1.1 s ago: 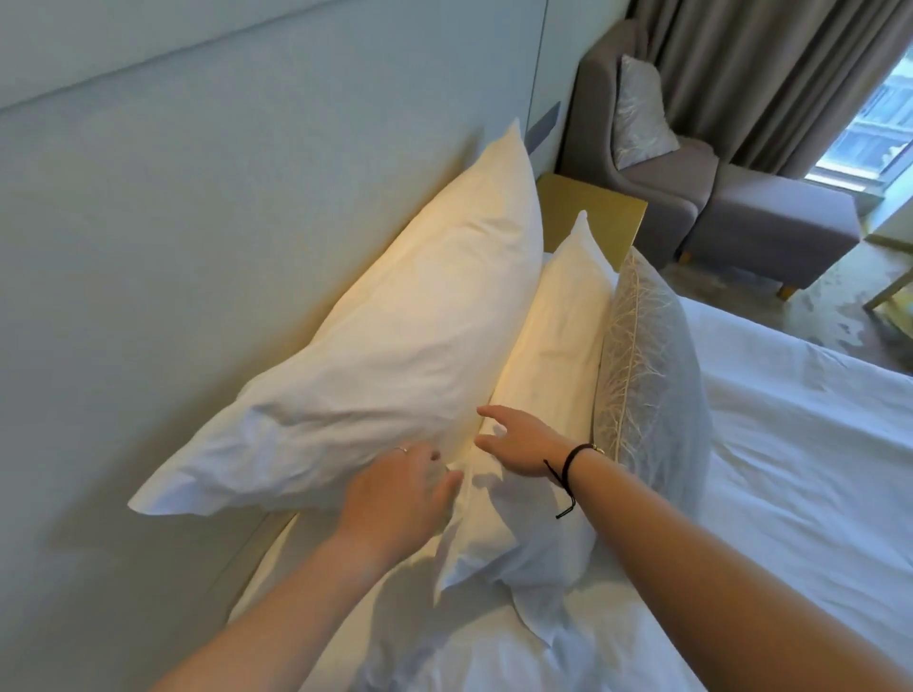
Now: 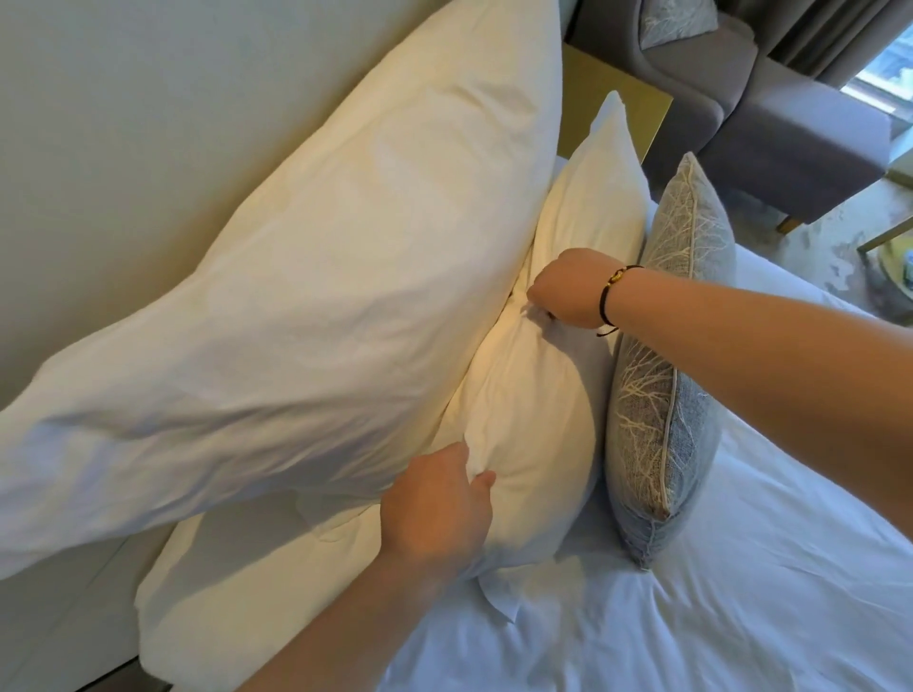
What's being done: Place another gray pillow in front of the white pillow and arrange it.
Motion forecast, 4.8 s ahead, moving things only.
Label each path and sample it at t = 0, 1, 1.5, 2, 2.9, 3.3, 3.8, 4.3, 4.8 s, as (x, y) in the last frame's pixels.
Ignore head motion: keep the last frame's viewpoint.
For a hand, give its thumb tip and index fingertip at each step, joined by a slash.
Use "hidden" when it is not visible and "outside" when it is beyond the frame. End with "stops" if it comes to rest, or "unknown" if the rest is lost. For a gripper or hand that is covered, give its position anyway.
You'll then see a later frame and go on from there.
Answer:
smaller white pillow: (539, 364) (561, 407) (600, 402) (618, 355) (780, 323) (780, 323) (780, 323) (622, 360) (585, 435)
gray patterned pillow: (673, 371) (673, 371) (673, 371) (697, 372) (698, 381) (682, 395) (633, 317) (660, 336) (696, 368)
left hand: (491, 455)/(464, 472) (392, 458)/(356, 504) (483, 409)/(478, 385) (592, 219)/(588, 188) (681, 236)/(640, 232) (678, 424)/(642, 428) (633, 320)/(587, 331) (499, 460)/(461, 376) (389, 580)/(352, 596)
right hand: (564, 301)/(565, 308) (473, 431)/(534, 380) (577, 373)/(611, 314) (647, 414)/(716, 373) (659, 423)/(694, 401) (713, 411)/(721, 407) (645, 343)/(625, 346) (678, 380)/(675, 375) (578, 434)/(663, 388)

